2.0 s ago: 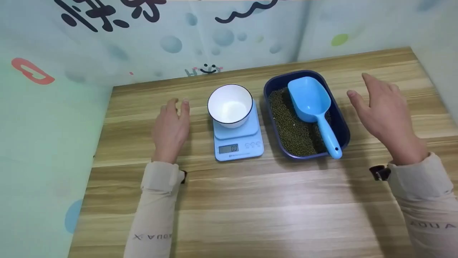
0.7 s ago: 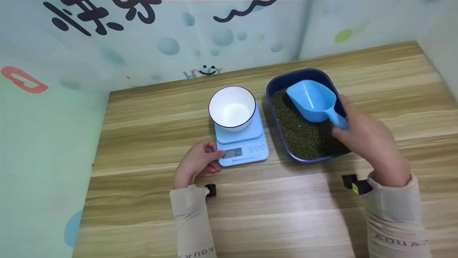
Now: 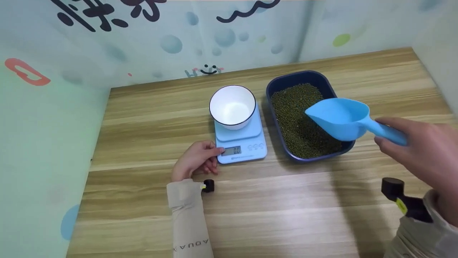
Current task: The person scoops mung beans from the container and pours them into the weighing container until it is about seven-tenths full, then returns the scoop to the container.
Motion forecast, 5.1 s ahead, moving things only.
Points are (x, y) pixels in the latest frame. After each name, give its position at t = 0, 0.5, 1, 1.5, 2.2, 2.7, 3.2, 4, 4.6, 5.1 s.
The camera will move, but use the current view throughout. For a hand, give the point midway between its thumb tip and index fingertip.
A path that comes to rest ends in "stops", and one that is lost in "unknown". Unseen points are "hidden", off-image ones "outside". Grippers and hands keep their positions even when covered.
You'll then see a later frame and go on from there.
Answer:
light blue plastic scoop: (348, 122) (346, 132) (339, 136) (331, 132) (319, 127) (307, 118) (301, 113) (301, 112) (302, 109) (304, 106)
right hand: (376, 125) (374, 132) (365, 133) (351, 127) (332, 125) (322, 127) (312, 121) (314, 129) (314, 127) (316, 125)

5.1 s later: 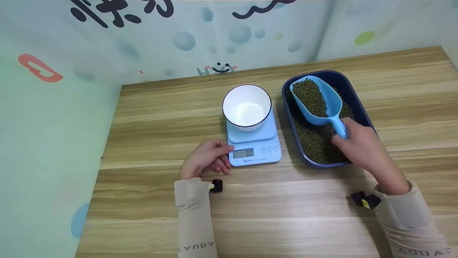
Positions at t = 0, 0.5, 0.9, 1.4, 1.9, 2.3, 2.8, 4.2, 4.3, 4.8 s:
light blue plastic scoop: (323, 108) (321, 106) (326, 104) (339, 86) (315, 77) (294, 80) (281, 96) (269, 99) stops
right hand: (336, 129) (329, 125) (338, 119) (350, 104) (324, 97) (306, 98) (296, 111) (281, 114) stops

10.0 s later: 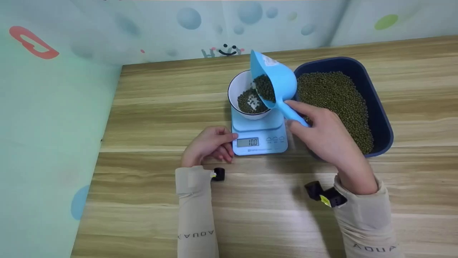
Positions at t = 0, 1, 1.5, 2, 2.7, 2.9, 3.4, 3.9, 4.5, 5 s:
light blue plastic scoop: (278, 89) (278, 88) (278, 88) (277, 87) (276, 86) (276, 86) (275, 86) (274, 87) (264, 88) (277, 100)
right hand: (285, 105) (284, 105) (284, 106) (284, 105) (283, 105) (283, 105) (282, 105) (283, 105) (282, 109) (295, 122)

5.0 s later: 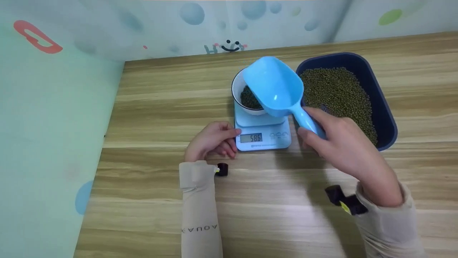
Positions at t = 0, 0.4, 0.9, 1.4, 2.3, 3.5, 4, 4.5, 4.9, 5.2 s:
light blue plastic scoop: (280, 94) (324, 113) (356, 127) (362, 129) (361, 124) (333, 100) (331, 97) stops
right hand: (298, 117) (345, 132) (380, 149) (379, 150) (390, 125) (350, 105) (348, 105) (345, 109) (346, 110) (346, 112)

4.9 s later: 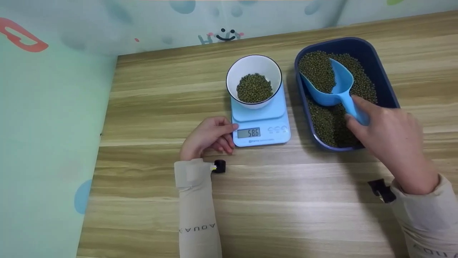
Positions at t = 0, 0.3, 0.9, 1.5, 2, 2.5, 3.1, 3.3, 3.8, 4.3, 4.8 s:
light blue plastic scoop: (333, 87) (334, 85) (333, 84) (332, 83) (332, 83) (337, 81) (334, 82) (332, 83) (335, 81) (341, 77) (340, 74)
right hand: (349, 101) (349, 103) (348, 107) (347, 117) (351, 118) (353, 118) (348, 117) (348, 117) (350, 118) stops

